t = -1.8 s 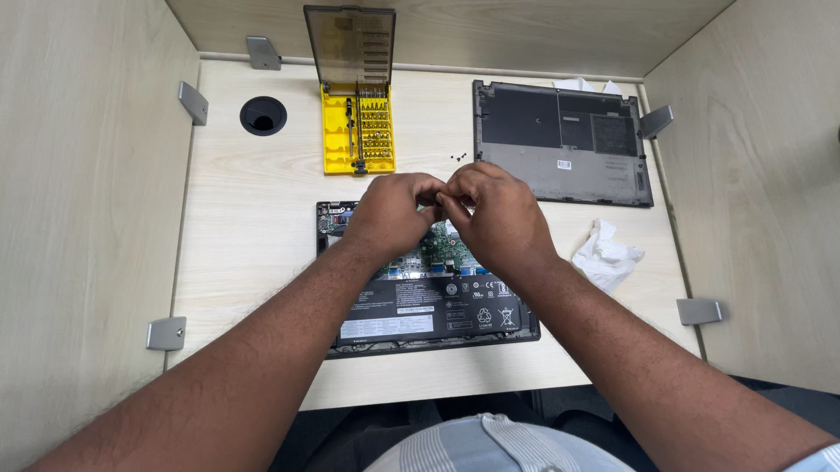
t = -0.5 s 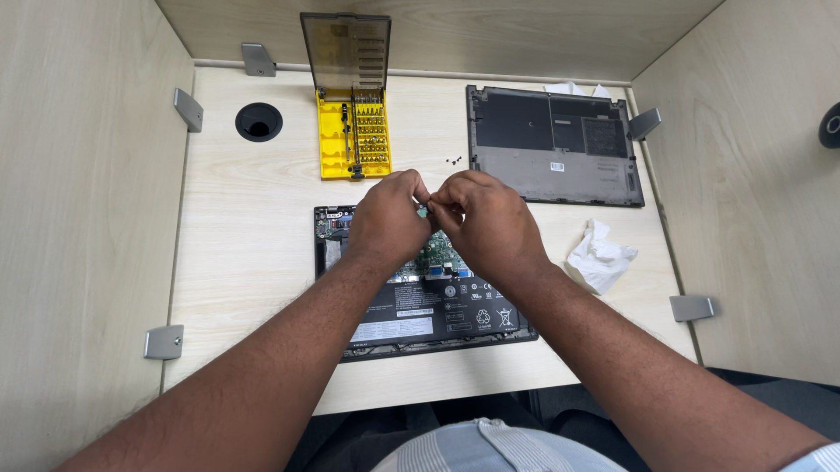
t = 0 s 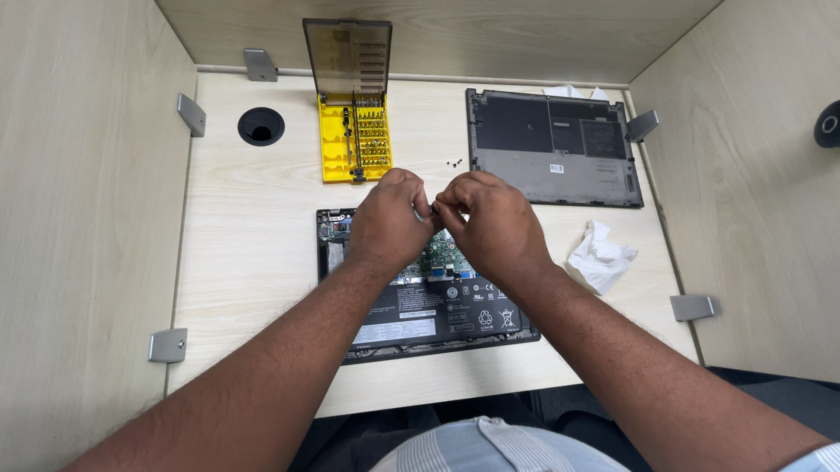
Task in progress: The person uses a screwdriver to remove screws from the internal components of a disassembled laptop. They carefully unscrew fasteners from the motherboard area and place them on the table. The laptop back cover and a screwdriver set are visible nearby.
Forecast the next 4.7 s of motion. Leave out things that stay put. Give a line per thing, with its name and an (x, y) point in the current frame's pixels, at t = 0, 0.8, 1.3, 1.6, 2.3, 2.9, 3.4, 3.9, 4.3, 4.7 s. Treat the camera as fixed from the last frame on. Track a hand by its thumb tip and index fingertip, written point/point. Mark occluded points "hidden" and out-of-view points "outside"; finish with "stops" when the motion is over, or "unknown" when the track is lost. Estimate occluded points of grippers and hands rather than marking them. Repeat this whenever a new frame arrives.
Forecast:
black and yellow screwdriver: (436, 210) (434, 211) (435, 210) (440, 211) (440, 202) (457, 231) (457, 235) (456, 234) (456, 233) (447, 235)
left hand: (437, 226)/(418, 219) (444, 227)/(427, 189) (443, 222)/(422, 212) (444, 225)/(430, 211) (385, 299)/(370, 255) (360, 345)/(345, 293) stops
right hand: (440, 212)/(449, 212) (441, 209)/(449, 210) (439, 212)/(449, 211) (446, 209)/(457, 209) (437, 213)/(450, 179) (460, 231)/(475, 201) (460, 237)/(475, 210) (460, 236)/(476, 209) (461, 234)/(477, 209) (448, 239)/(458, 212)

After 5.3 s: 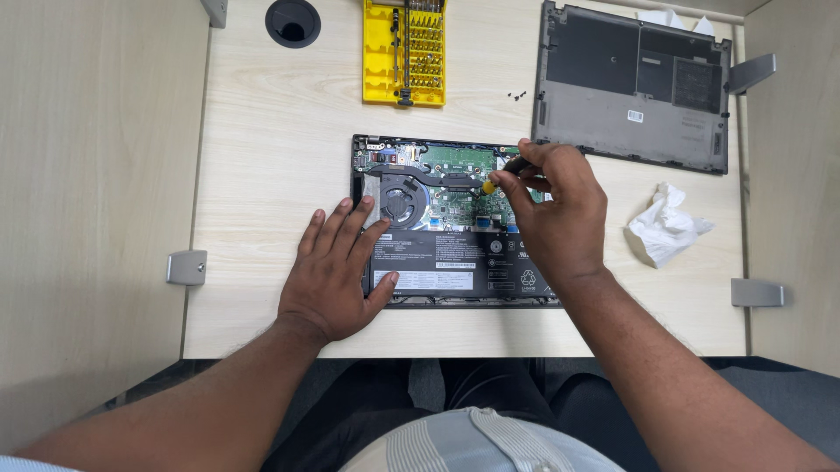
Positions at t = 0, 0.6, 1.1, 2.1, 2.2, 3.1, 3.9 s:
black and yellow screwdriver: (503, 176) (497, 177) (501, 178) (507, 171) (499, 172) (497, 174) (485, 179)
left hand: (391, 274)/(381, 219) (390, 276)/(380, 220) (390, 274)/(381, 219) (438, 225)/(433, 185) (477, 202)/(477, 155) (511, 200)/(501, 168) (493, 193)/(487, 178)
right hand: (496, 175)/(518, 152) (502, 182)/(509, 155) (498, 167)/(521, 163) (519, 162)/(532, 140) (508, 169)/(522, 157) (500, 178)/(513, 175) (490, 183)/(504, 180)

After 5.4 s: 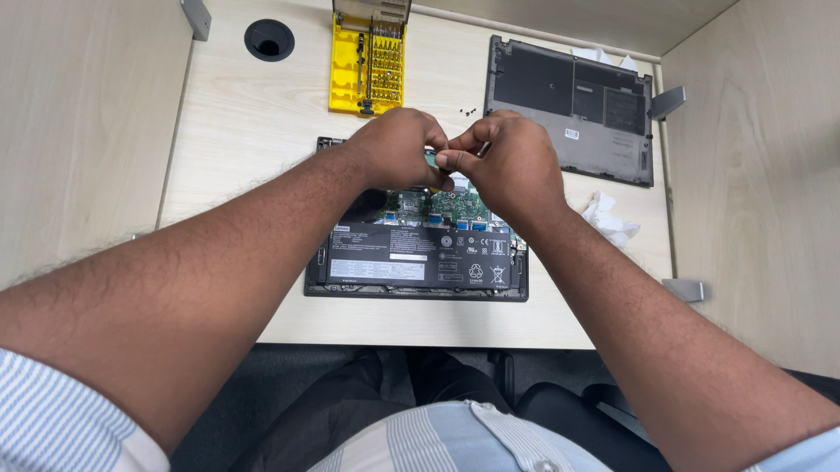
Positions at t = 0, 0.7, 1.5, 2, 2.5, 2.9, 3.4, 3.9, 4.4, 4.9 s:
black and yellow screwdriver: (441, 168) (446, 166) (449, 166) (448, 169) (452, 169) (454, 168) (454, 168) (452, 166) (461, 161) (433, 153)
left hand: (448, 197)/(436, 167) (458, 193)/(458, 154) (461, 200)/(446, 161) (462, 199)/(448, 160) (470, 198)/(442, 165) (375, 225)/(358, 174) (355, 253)/(349, 202) stops
right hand: (438, 163)/(458, 163) (443, 160)/(463, 162) (445, 160)/(464, 164) (445, 158)/(464, 164) (448, 158)/(467, 164) (458, 160)/(470, 152) (457, 159)/(462, 142) (453, 156)/(456, 140) (456, 171)/(468, 129) (434, 159)/(445, 114)

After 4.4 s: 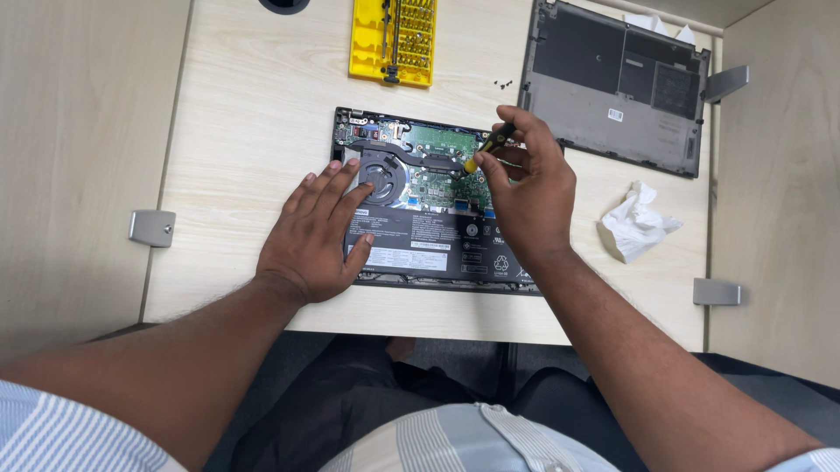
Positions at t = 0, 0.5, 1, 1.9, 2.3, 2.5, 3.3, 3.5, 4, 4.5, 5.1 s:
black and yellow screwdriver: (488, 147) (459, 137) (441, 132) (439, 133) (424, 141) (422, 140) (425, 136) (418, 140) (428, 131) (421, 142) (435, 143)
left hand: (366, 237)/(366, 183) (365, 236)/(364, 180) (363, 234)/(360, 178) (362, 234)/(360, 179) (360, 235)/(359, 178) (361, 234)/(359, 177) (361, 234)/(359, 177) (361, 234)/(359, 177) (362, 233)/(361, 175) (364, 232)/(360, 177) (376, 222)/(375, 161)
right hand: (482, 158)/(500, 112) (459, 144)/(476, 95) (443, 140)/(454, 98) (442, 136)/(454, 97) (416, 139)/(426, 110) (415, 143)/(416, 114) (421, 135)/(424, 114) (427, 142)/(413, 118) (437, 129)/(432, 94) (424, 135)/(423, 122) (443, 133)/(451, 132)

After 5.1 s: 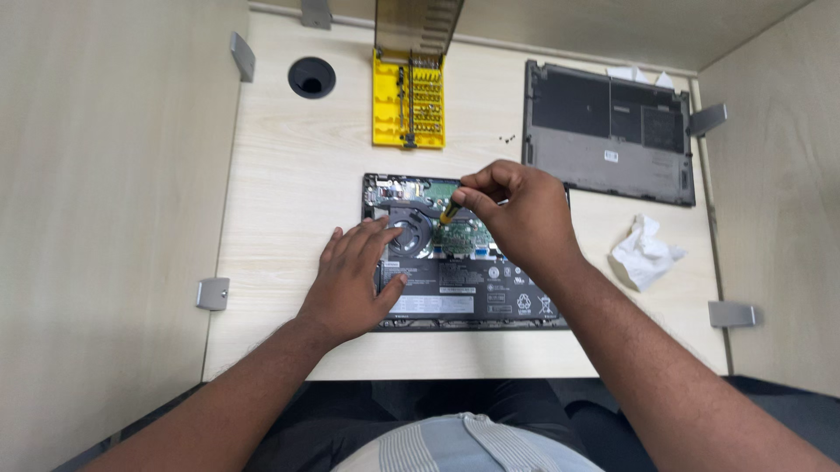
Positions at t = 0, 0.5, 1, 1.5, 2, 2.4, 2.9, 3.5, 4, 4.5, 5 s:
left hand: (402, 279)/(399, 224) (450, 217)/(452, 188) (456, 220)/(439, 213) (458, 224)/(447, 214) (455, 226)/(453, 203) (456, 221)/(449, 204) (460, 228)/(457, 193) (467, 226)/(466, 203) (463, 228)/(464, 194) (461, 232)/(458, 197) (461, 233)/(463, 182)
right hand: (459, 199)/(467, 196) (454, 207)/(460, 204) (447, 214)/(457, 212) (446, 217)/(460, 216) (459, 214)/(475, 211) (458, 214)/(470, 216) (458, 210)/(471, 211) (453, 209)/(465, 210) (452, 213)/(469, 214) stops

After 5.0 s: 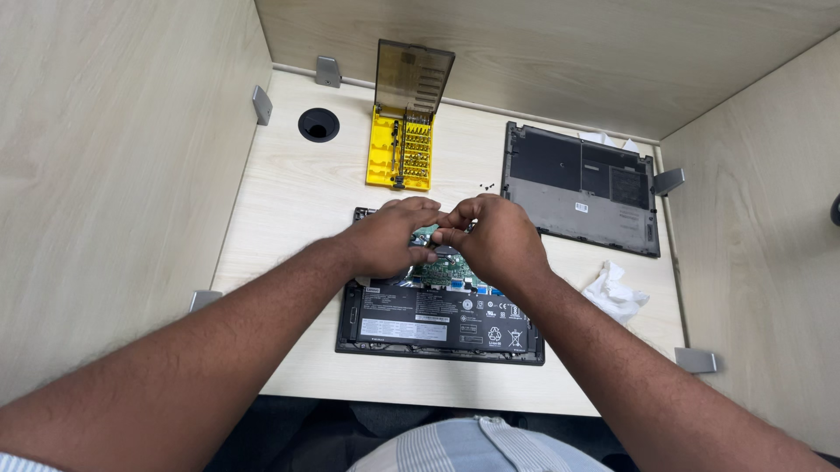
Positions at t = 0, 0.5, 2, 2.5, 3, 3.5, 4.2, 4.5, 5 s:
black and yellow screwdriver: (433, 241) (432, 240) (422, 232) (427, 231) (435, 217) (429, 214) (427, 215) (423, 214) (410, 216)
left hand: (442, 259)/(445, 211) (448, 267)/(446, 223) (388, 309)/(383, 238) (382, 316)/(365, 251) (378, 321)/(361, 254) (377, 322)/(359, 253) (378, 320)/(360, 252) (378, 319)/(361, 250) (405, 245)/(399, 209)
right hand: (437, 239)/(450, 240) (433, 239)/(450, 239) (418, 242)/(433, 232) (428, 236)/(438, 212) (438, 218)/(451, 196) (430, 219)/(440, 197) (428, 218)/(440, 198) (422, 219)/(431, 194) (411, 211)/(415, 198)

